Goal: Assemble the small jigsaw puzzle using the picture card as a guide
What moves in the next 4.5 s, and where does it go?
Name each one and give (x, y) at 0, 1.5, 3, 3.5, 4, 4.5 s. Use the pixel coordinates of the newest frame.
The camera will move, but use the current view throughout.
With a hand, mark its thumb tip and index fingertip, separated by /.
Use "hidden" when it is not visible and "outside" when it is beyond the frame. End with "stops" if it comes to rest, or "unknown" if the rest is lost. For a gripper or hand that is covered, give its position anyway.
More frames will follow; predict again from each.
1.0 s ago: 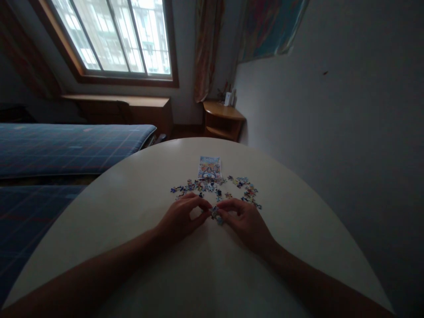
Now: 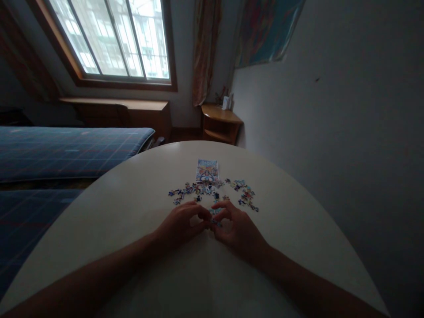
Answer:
small green multicolored puzzle section: (212, 224) (204, 230) stops
left hand: (208, 222)/(209, 221) (202, 222)/(208, 222) (207, 230)/(219, 220) (204, 233)/(218, 218) (197, 227)/(206, 219) (196, 225)/(206, 218)
right hand: (212, 228)/(212, 210) (232, 195)/(226, 189) (236, 224)/(230, 224) (237, 230)/(235, 228) (251, 192)/(250, 187) (260, 194)/(259, 196)

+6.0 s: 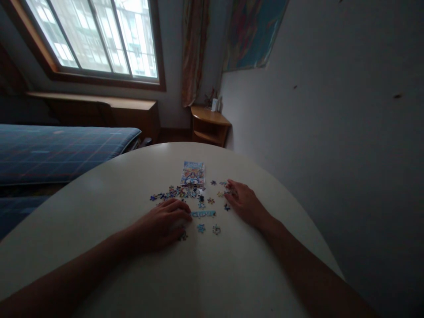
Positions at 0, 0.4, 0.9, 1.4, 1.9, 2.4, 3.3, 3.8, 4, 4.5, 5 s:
pale blue and pink puzzle piece: hidden hidden hidden hidden hidden hidden (229, 193) (229, 195) (226, 193) (209, 209) (208, 209)
right hand: (226, 195)/(226, 181) (226, 195)/(225, 185) (225, 195)/(230, 180) (238, 186)/(237, 177) (242, 186)/(240, 180) (241, 185)/(236, 180) (230, 195)/(231, 193) (231, 196)/(231, 196) (228, 197)/(222, 192) (210, 212)/(209, 210) (212, 214)/(207, 209)

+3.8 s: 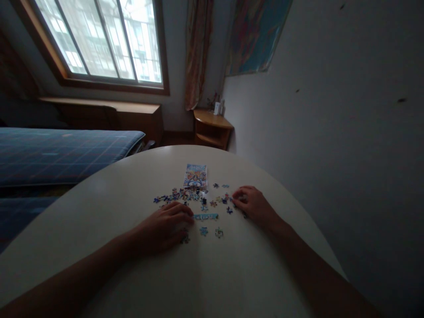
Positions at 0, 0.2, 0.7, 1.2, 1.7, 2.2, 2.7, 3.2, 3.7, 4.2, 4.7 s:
pale blue and pink puzzle piece: (231, 198) (228, 196) (211, 212) (210, 212) (210, 218) (205, 222) (205, 223) (205, 223) (204, 223) hidden hidden
left hand: (183, 232)/(193, 226) (183, 231)/(194, 223) (187, 236)/(200, 224) (187, 238)/(201, 225) (187, 239)/(199, 229) (187, 238)/(197, 230) (187, 239)/(198, 229) (188, 243)/(205, 226) (188, 240)/(204, 225) (193, 223)/(199, 205) (191, 218)/(197, 200)
right hand: (234, 200)/(233, 199) (231, 201)/(224, 195) (213, 215)/(212, 213) (215, 217)/(209, 213) (213, 223)/(211, 220) (207, 225)/(205, 221) (207, 225)/(206, 224) (208, 223)/(205, 223) (208, 222)/(205, 223) (208, 223)/(204, 223) (207, 220)/(204, 214)

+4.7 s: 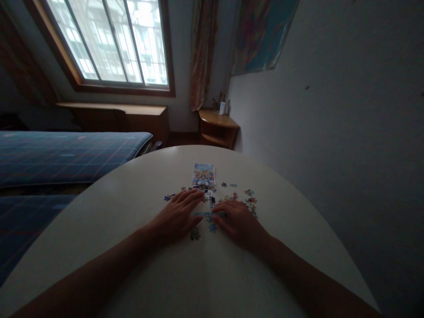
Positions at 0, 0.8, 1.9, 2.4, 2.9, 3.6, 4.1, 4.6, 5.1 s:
left hand: (200, 216)/(206, 199) (203, 235)/(217, 219) (203, 241)/(215, 226) (204, 240)/(216, 227) (203, 240)/(215, 226) stops
right hand: (216, 218)/(213, 213) (226, 206)/(225, 209) (222, 219)/(218, 217) (219, 223)/(214, 217) (219, 223)/(218, 217) (219, 225)/(220, 218) (219, 224)/(221, 220) (223, 223)/(221, 222) (222, 223)/(221, 224)

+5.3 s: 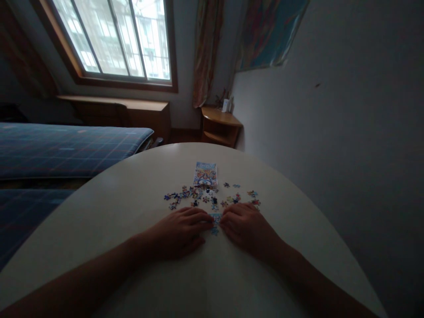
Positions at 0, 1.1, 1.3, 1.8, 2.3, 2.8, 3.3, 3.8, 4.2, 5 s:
dark blue puzzle piece: hidden (195, 203) (195, 203) (195, 203) (196, 205) (196, 206) (196, 208) (197, 209) (197, 209) (199, 214)
left hand: (202, 239)/(216, 228) (180, 196)/(185, 192) (181, 195)/(185, 191) (193, 201)/(194, 197) (193, 205)/(200, 202) (192, 208)/(196, 206) (193, 208)/(198, 211) (197, 209)/(201, 211) (192, 205)/(193, 207) (196, 214)/(202, 213)

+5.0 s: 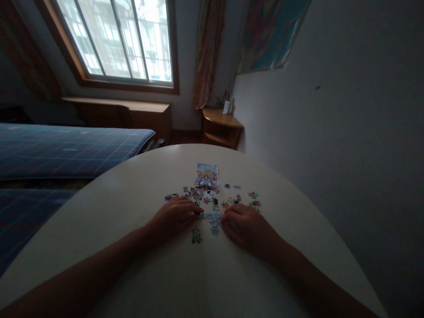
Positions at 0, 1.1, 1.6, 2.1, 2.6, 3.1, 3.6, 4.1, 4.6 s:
left hand: (197, 214)/(203, 213) (198, 216)/(201, 207) (199, 219)/(201, 214) (201, 222)/(199, 223) (196, 222)/(199, 223) (197, 224)/(201, 227) (197, 231)/(201, 228) stops
right hand: (225, 225)/(223, 225) (226, 225)/(223, 225) (225, 225)/(222, 224) (225, 225)/(221, 224) (199, 248)/(199, 232) (207, 246)/(205, 238) (208, 243)/(207, 234) (208, 243)/(207, 233) (209, 241)/(208, 238)

